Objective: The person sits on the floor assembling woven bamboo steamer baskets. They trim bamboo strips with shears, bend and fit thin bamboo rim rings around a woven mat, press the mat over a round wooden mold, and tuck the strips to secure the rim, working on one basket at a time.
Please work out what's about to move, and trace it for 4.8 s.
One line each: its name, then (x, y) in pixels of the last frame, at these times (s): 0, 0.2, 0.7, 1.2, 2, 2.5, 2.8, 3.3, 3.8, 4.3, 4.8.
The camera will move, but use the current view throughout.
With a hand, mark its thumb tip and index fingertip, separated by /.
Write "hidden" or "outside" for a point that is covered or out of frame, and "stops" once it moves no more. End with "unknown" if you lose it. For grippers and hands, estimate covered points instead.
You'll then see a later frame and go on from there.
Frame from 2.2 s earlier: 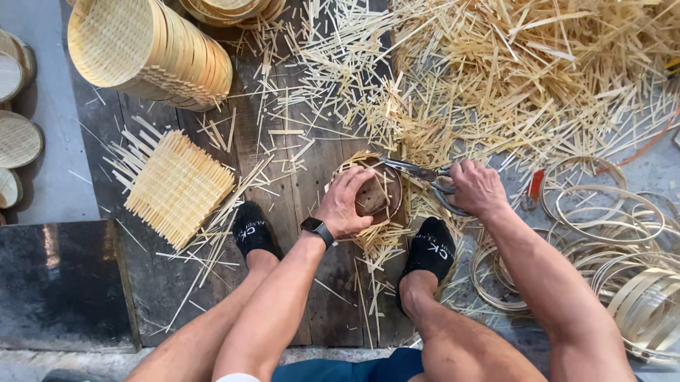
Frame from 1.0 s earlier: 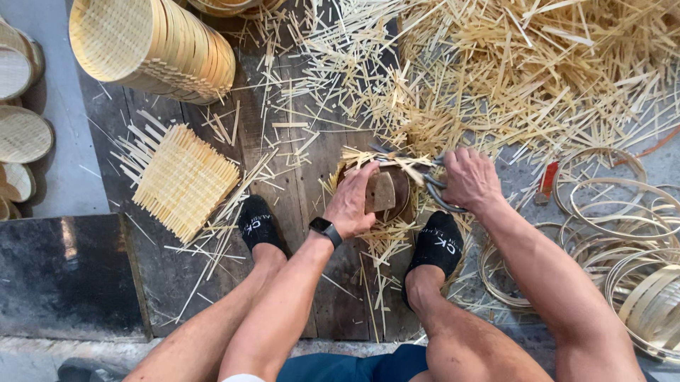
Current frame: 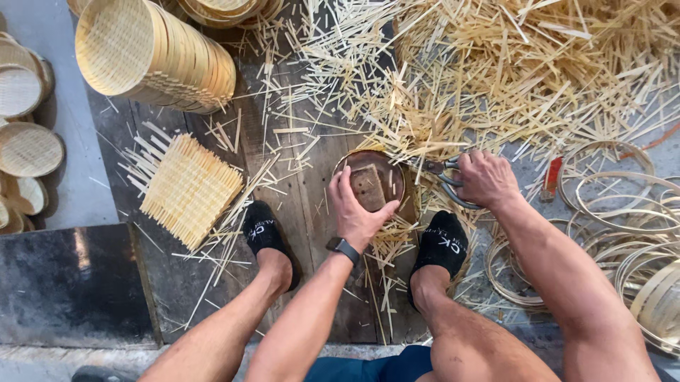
large metal shears: (438, 170) (421, 167) (431, 168) (495, 184) (488, 148) (500, 100) (485, 113) stops
round wooden mold: (370, 186) (373, 188) (376, 189) (364, 174) (386, 166) (388, 173) (400, 177) (398, 178) (397, 175) (395, 164) (414, 165)
round woven bamboo basket: (370, 185) (373, 187) (374, 189) (364, 172) (390, 164) (393, 171) (402, 173) (400, 175) (398, 174) (397, 162) (402, 150)
left hand: (391, 204)/(348, 164) (387, 206)/(358, 163) (380, 208)/(369, 162) (384, 186)/(335, 160) (407, 180)/(355, 154) (354, 134)/(348, 139) (387, 137)/(382, 136) (374, 132)/(366, 133) (365, 175)/(361, 170) (382, 192)/(384, 188) (387, 156)/(386, 141)
right hand: (453, 176)/(467, 162) (439, 184)/(457, 159) (451, 178)/(462, 165) (486, 196)/(493, 189) (469, 156)/(481, 151) (498, 121)/(522, 114) (428, 162)/(430, 157) (424, 166)/(434, 166) (431, 180)/(429, 182) (421, 184)/(416, 187) (406, 176)/(419, 155)

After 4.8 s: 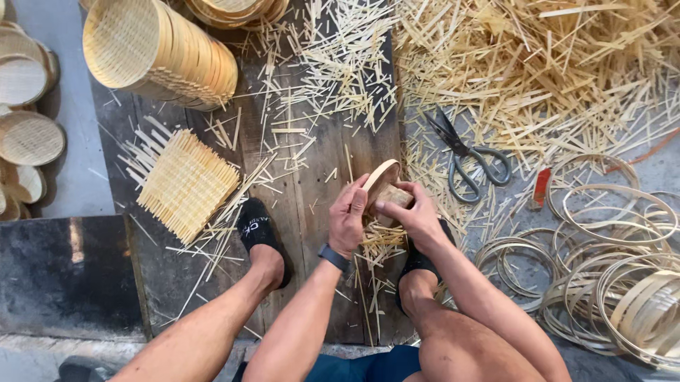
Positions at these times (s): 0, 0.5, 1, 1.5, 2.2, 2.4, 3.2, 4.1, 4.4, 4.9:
round wooden mold: (390, 197) (418, 216) (414, 221) (415, 207) (404, 208) (376, 187) (366, 182) hidden hidden hidden
round woven bamboo basket: (377, 187) (344, 184) (337, 153) (83, 21) (99, 44) stops
woven bamboo mat: (188, 186) (188, 186) (188, 186) (188, 186) (188, 186) (188, 186) (177, 179) (347, 192) (347, 191) (351, 200)
thin bamboo rim ring: (619, 215) (619, 215) hidden hidden hidden hidden hidden hidden hidden (643, 243)
left hand: (364, 191)/(365, 176) (317, 155)/(317, 160) (349, 192)/(354, 175) (142, 57)/(138, 41) (231, 91)/(219, 74) (349, 167)/(354, 166) (192, 193)/(197, 188) (319, 192)/(299, 178) (317, 196)/(315, 187) (251, 183)/(236, 175)
right hand: (383, 206)/(397, 186) (446, 221)/(427, 204) (441, 222)/(423, 214) (442, 206)/(423, 199) (433, 205)/(413, 197) (414, 169)/(390, 166) (412, 198)/(405, 201) (384, 187)/(389, 173) (384, 188)/(392, 172) (584, 240)/(596, 234)

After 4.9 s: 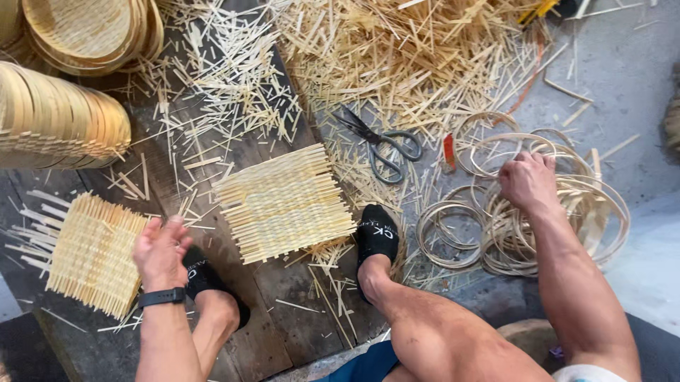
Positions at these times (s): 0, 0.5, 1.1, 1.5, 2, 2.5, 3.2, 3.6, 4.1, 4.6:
thin bamboo rim ring: (537, 170) (366, 222) (326, 267) (283, 223) (289, 229) (275, 201) (291, 192) stops
left hand: (179, 221)/(160, 218) (322, 172)/(336, 165) (220, 175)/(257, 220) (211, 179)/(235, 176) (223, 187)/(220, 218) (206, 181)/(224, 198) (252, 195)/(247, 191) (258, 202)/(251, 199) (258, 200)/(252, 200) (258, 197)/(254, 194)
right hand: (494, 181)/(501, 173) (409, 176)/(402, 170) (270, 223)/(264, 218) (284, 170)/(286, 158) (305, 167)/(333, 187) (318, 151)/(307, 171) (324, 177)/(327, 168) (322, 176)/(323, 170) (321, 174)/(325, 169) (326, 175)/(331, 170)

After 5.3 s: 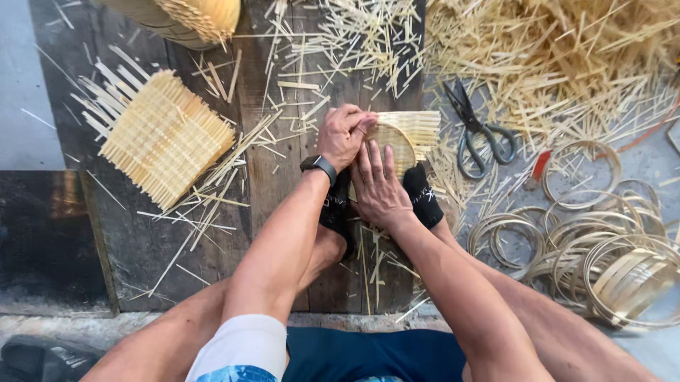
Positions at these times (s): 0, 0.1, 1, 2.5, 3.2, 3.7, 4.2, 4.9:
large metal shears: (473, 125) (473, 125) hidden (467, 185) (469, 168) (439, 182) (442, 162) (445, 159)
round wooden mold: hidden hidden hidden (389, 149) (398, 150) (394, 154) (400, 157) (400, 162)
woven bamboo mat: (385, 151) (385, 151) (377, 161) (390, 147) (394, 148) (392, 152) (398, 154) (397, 159)
thin bamboo rim ring: (380, 157) (381, 157) (377, 160) (389, 148) (395, 149) (393, 153) (399, 156) (398, 161)
left hand: (372, 122)/(372, 116) (372, 123)/(374, 120) (380, 129)/(375, 119) (405, 177)/(382, 128) (414, 173)/(390, 128) (409, 180)/(402, 131) (411, 183)/(389, 133) (395, 188)/(400, 135)
right hand: (349, 200)/(354, 154) (354, 190)/(355, 151) (457, 101)/(447, 107) (457, 197)/(472, 191) (465, 180)/(484, 179) (428, 188)/(438, 211) (450, 183)/(476, 170) (463, 172)/(472, 162)

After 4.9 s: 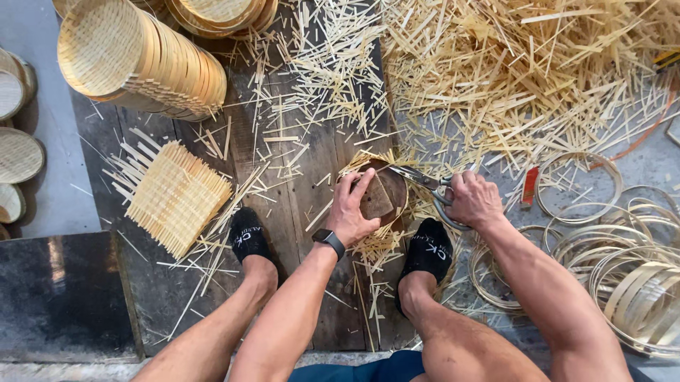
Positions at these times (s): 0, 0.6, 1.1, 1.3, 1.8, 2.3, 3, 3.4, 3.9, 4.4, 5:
large metal shears: (432, 185) (429, 181) (429, 180) (418, 177) (418, 180) (421, 183) (414, 179) (416, 181) (417, 181) (413, 181) (463, 157)
round wooden mold: (376, 194) (369, 193) (372, 196) (374, 196) (371, 200) (370, 198) (368, 199) (367, 197) (367, 198) (369, 201) (366, 204)
woven bamboo mat: (373, 191) (367, 190) (368, 193) (371, 194) (369, 198) (368, 197) (367, 197) (365, 196) (365, 197) (367, 200) (366, 203)
left hand: (376, 220)/(371, 169) (369, 220)/(365, 166) (374, 212)/(363, 167) (375, 214)/(372, 170) (361, 223)/(380, 181) (380, 218)/(358, 170) (370, 226)/(376, 175) (381, 215)/(356, 172) (372, 220)/(367, 174) (368, 227)/(383, 185) (355, 176)/(347, 168)
right hand: (450, 196)/(459, 185) (444, 190)/(453, 179) (446, 188)/(457, 179) (436, 192)/(453, 176) (437, 192)/(447, 177) (438, 191)/(449, 177) (427, 195)/(446, 176) (430, 195)/(449, 176) (431, 198)/(449, 179) (430, 197)/(445, 175) (451, 188)/(467, 169)

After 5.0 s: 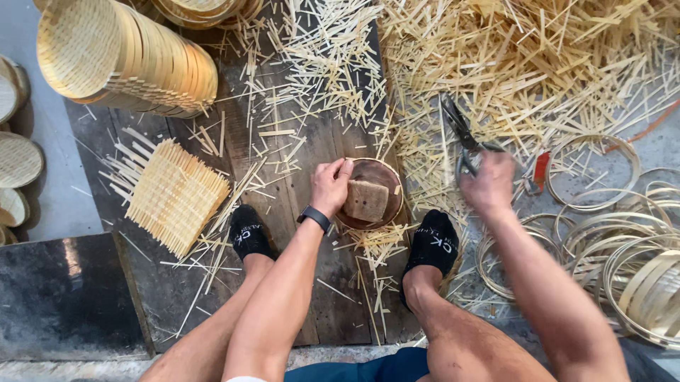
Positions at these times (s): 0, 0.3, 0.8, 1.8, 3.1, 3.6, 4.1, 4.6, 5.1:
round wooden mold: (368, 195) (380, 207) (379, 202) (368, 190) (404, 217) (407, 212) (408, 208) (366, 166) (368, 172)
woven bamboo mat: (368, 194) (380, 205) (379, 201) (365, 189) (327, 134) (70, 19) (86, 21) stops
thin bamboo rim ring: (368, 194) (380, 204) (379, 200) (365, 189) (327, 134) (70, 19) (86, 21) stops
left hand: (355, 166)/(346, 157) (373, 169)/(368, 164) (348, 193)/(342, 188) (345, 205)/(347, 199) (327, 178)/(334, 168) (107, 63)/(105, 49) (129, 73)/(95, 44) (333, 164)/(329, 151) (208, 204)/(196, 196)
right hand: (456, 175)/(474, 155) (403, 187)/(408, 186) (409, 198)/(408, 200) (405, 192)/(403, 190) (434, 224)/(409, 211) (436, 213)/(412, 203) (438, 209)/(412, 205) (389, 175)/(385, 172) (412, 188)/(404, 192)

